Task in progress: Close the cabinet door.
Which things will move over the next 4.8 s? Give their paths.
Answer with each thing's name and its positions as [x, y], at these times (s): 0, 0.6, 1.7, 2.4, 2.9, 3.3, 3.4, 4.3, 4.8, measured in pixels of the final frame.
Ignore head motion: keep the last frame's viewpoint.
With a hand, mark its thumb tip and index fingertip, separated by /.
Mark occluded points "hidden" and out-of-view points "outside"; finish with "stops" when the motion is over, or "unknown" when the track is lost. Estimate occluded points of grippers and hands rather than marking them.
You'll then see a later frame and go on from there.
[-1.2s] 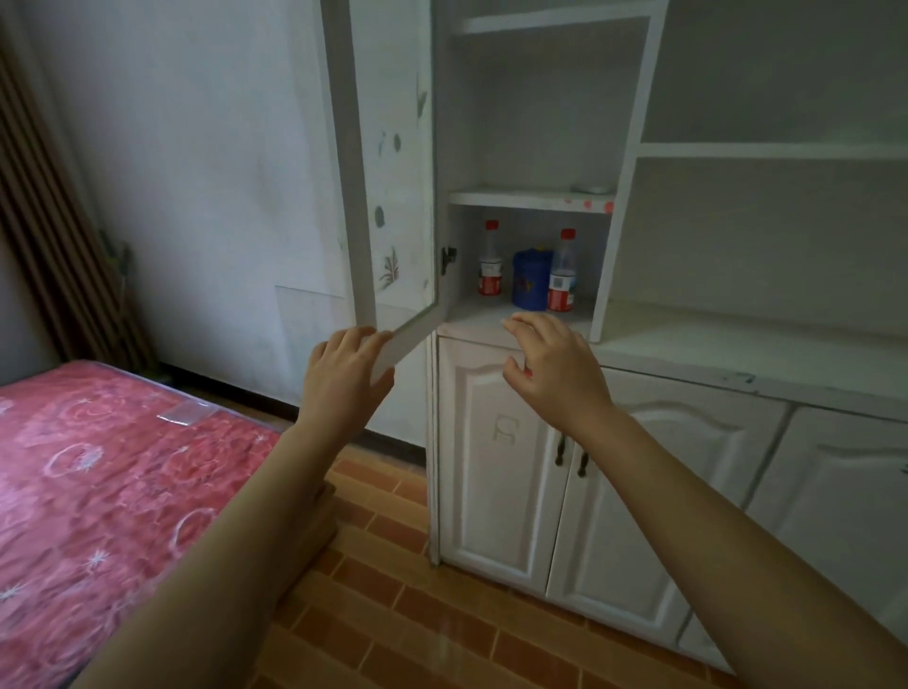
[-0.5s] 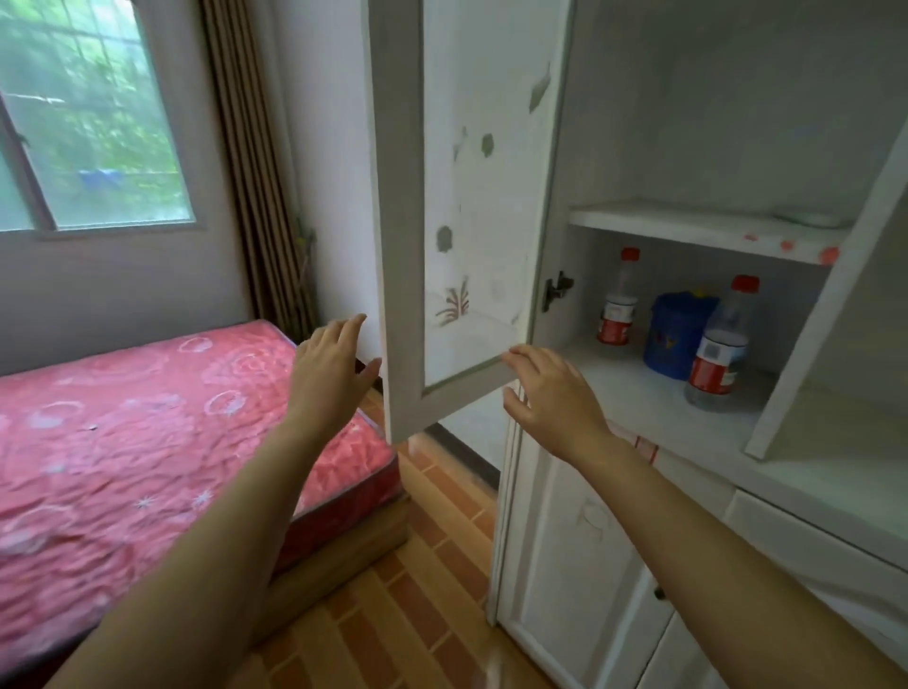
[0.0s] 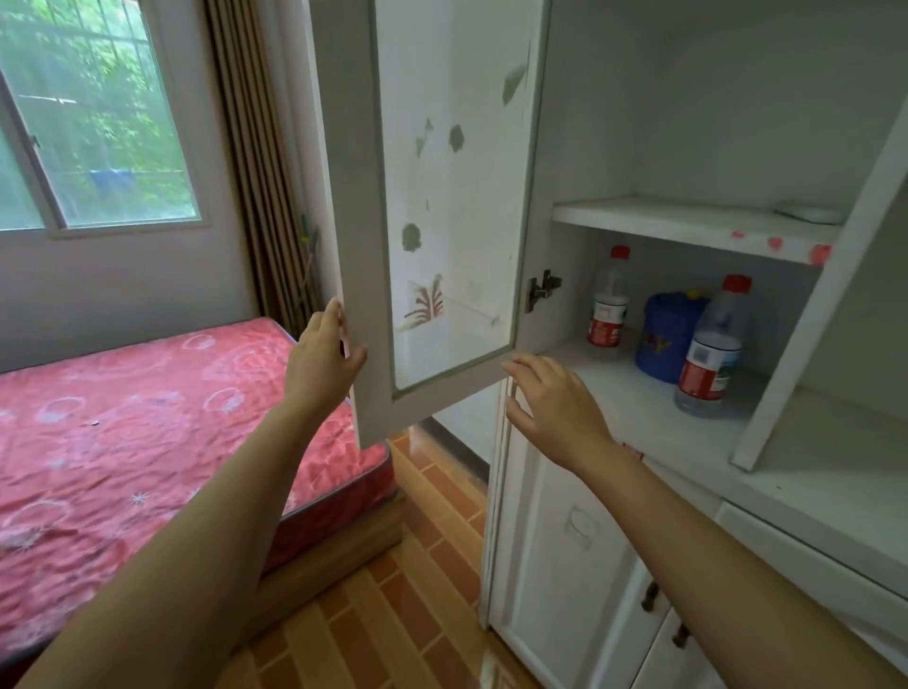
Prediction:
white-framed glass cabinet door with stickers: [434, 202] [443, 215] [531, 211] [582, 211] [613, 208] [641, 206] [641, 205] [664, 201] [672, 199]
left hand: [363, 350]/[349, 312] [366, 341]/[359, 326] [523, 399]/[503, 359] [566, 410]/[564, 359] [589, 414]/[594, 326] [634, 402]/[643, 319] [640, 400]/[651, 318] [674, 384]/[685, 312] [678, 379]/[692, 309]
right hand: [509, 393]/[505, 360] [536, 421]/[533, 381] [621, 316]/[626, 237] [624, 306]/[613, 227] [661, 313]/[682, 228] [721, 336]/[774, 222] [730, 333]/[782, 220] [786, 318]/[850, 218] [800, 312]/[858, 217]

